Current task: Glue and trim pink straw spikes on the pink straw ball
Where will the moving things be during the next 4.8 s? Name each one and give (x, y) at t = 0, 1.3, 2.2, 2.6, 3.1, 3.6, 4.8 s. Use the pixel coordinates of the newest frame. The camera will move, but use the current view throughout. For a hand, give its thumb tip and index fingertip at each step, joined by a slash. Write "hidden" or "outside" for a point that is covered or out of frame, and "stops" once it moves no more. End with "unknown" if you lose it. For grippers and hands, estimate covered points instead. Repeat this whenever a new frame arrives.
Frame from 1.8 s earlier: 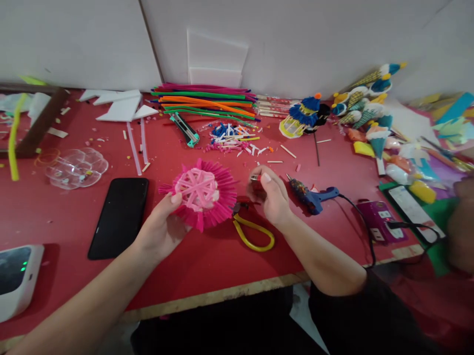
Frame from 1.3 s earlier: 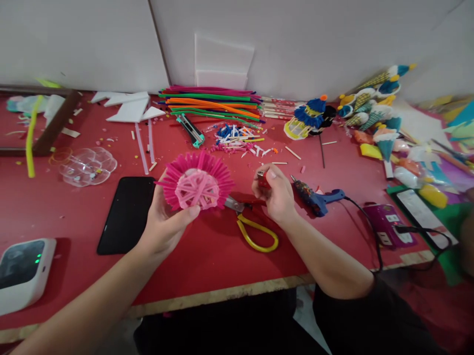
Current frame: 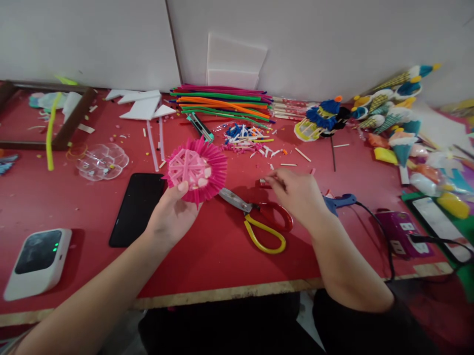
pink spiked straw ball: (195, 171) (197, 170) (202, 178) (205, 178) (207, 179) (206, 178) (195, 174)
red lighter: (267, 182) (267, 180) (247, 196) (250, 199) (248, 200) (248, 200) hidden
left hand: (192, 180)/(190, 166) (183, 174)/(187, 165) (208, 192)/(205, 178) (211, 190)/(209, 177) (211, 190)/(211, 182) (211, 189)/(212, 180) (191, 177)/(192, 165)
right hand: (263, 179)/(269, 188) (273, 189)/(264, 181) (235, 201)/(249, 196) (242, 202)/(261, 206) (242, 203)/(260, 207) (241, 204)/(258, 206) (259, 192)/(253, 192)

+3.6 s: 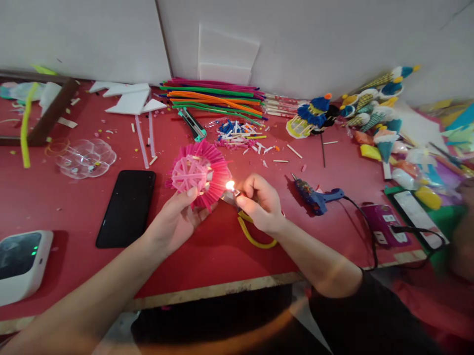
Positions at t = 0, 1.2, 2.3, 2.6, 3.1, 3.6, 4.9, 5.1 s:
pink spiked straw ball: (197, 175) (186, 171) (180, 167) stops
red lighter: (241, 196) hidden (267, 179) stops
scissors with yellow and red handles: (245, 218) (245, 218) (259, 209) (249, 211) stops
left hand: (203, 186)/(203, 177) (182, 174)/(183, 162) (182, 180)/(180, 176) (187, 182)/(180, 184) (188, 181)/(180, 187) (191, 182)/(180, 185) (186, 180)/(180, 184) (187, 180)/(180, 184)
right hand: (233, 200)/(250, 202) (252, 188)/(246, 189) (244, 219)/(261, 227) (233, 217)/(252, 226) (233, 216)/(252, 225) (230, 218)/(252, 225) (231, 215)/(254, 225) (232, 214)/(253, 224)

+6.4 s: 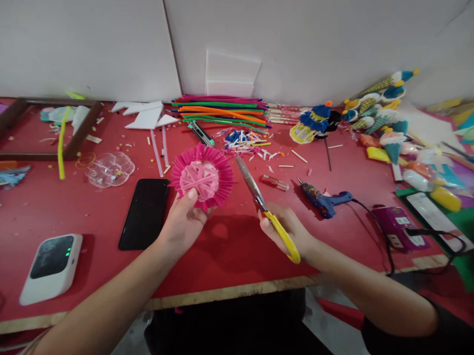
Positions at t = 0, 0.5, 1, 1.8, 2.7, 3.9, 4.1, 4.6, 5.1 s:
pink spiked straw ball: (201, 177) (206, 178) (205, 178) (203, 178) (215, 194) (207, 175) (209, 177) (206, 172) (212, 175)
red lighter: (275, 182) (275, 182) (275, 182) (275, 182) (275, 182) (275, 182) (275, 182) (252, 183) (253, 197)
scissors with yellow and red handles: (267, 212) (265, 211) (263, 210) (270, 204) (280, 211) (263, 220) (257, 225) stops
left hand: (197, 187)/(197, 186) (204, 191)/(197, 181) (203, 189)/(195, 185) (198, 187)/(188, 192) (204, 195)/(193, 180) (193, 182)/(198, 174) (196, 182)/(201, 176) (191, 178)/(198, 176) (194, 180)/(202, 175)
right hand: (255, 217)/(268, 227) (250, 215)/(266, 227) (244, 215)/(267, 228) (258, 209)/(271, 224) (268, 222)/(278, 231) (265, 230)/(274, 227) (272, 206)/(273, 208) (252, 190)/(246, 188) (252, 191)/(248, 207)

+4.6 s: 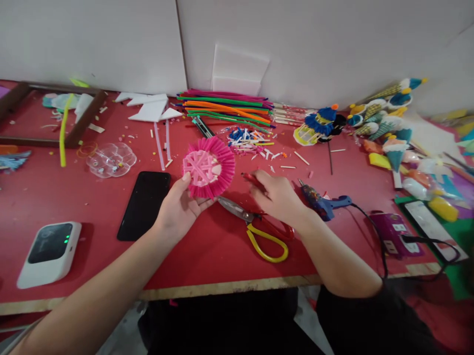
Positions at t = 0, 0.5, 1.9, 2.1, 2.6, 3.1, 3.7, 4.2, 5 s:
pink spiked straw ball: (207, 168) (213, 171) (218, 177) (220, 176) (215, 175) (187, 157) (197, 162) (211, 177) (209, 174)
red lighter: (253, 180) (254, 194) (256, 190) (256, 189) (255, 193) (255, 211) (261, 192) (264, 184) (260, 181)
scissors with yellow and red handles: (254, 224) (254, 224) (254, 224) (254, 224) (254, 224) (252, 223) (268, 202) stops
left hand: (192, 172)/(199, 171) (195, 175)/(203, 170) (202, 178)/(209, 178) (203, 179)/(209, 180) (199, 176)/(208, 175) (177, 167)/(180, 166) (185, 168)/(183, 165) (189, 176)/(193, 177) (194, 174)/(194, 176)
right hand: (252, 188)/(246, 186) (253, 189)/(247, 204) (247, 190)/(262, 189) (248, 188)/(262, 188) (245, 197)/(259, 193) (245, 233)/(250, 212) (258, 197)/(255, 193) (254, 184)/(246, 182) (248, 187)/(249, 178)

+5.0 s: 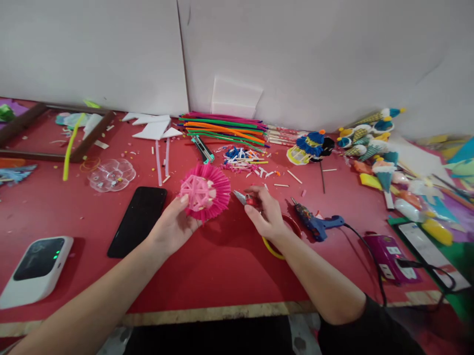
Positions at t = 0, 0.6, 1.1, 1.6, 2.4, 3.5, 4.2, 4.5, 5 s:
red lighter: (252, 202) (244, 215) (241, 211) (242, 209) (255, 199) (256, 196) (247, 208) (245, 210) (252, 201)
left hand: (190, 193)/(190, 194) (188, 188)/(194, 190) (192, 188)/(200, 190) (192, 189)/(200, 190) (179, 185)/(190, 184) (186, 189)/(196, 185) (195, 195)/(202, 192) (195, 195)/(201, 192) (190, 193)/(198, 190)
right hand: (243, 206)/(244, 196) (238, 216)/(241, 219) (236, 214)/(248, 217) (237, 216)/(251, 219) (256, 188)/(254, 199) (242, 201)/(247, 200) (243, 203)/(250, 206) (241, 210)/(250, 213) (264, 185)/(247, 199)

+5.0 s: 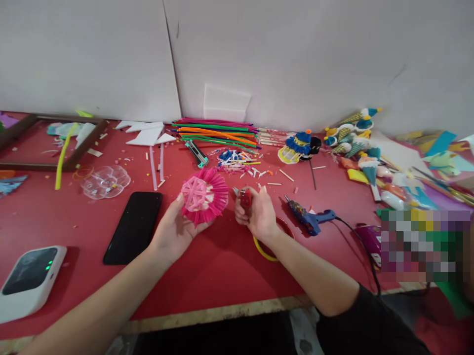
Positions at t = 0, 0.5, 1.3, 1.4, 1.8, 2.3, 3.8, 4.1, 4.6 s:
red lighter: (246, 199) (251, 205) (244, 207) (242, 209) (243, 205) (247, 198) (239, 206) stops
left hand: (186, 195)/(193, 192) (191, 195)/(192, 191) (198, 196)/(193, 200) (194, 195)/(193, 196) (194, 196)/(195, 196) (192, 195)/(190, 194) (195, 198)/(193, 197) (194, 197)/(190, 196) (192, 198)/(188, 200)
right hand: (256, 183)/(242, 198) (256, 192)/(244, 205) (239, 205)/(249, 204) (237, 209)/(248, 206) (237, 205)/(249, 202) (244, 191)/(248, 196) (235, 208)/(235, 209) (234, 211)/(237, 211) (237, 206)/(240, 207)

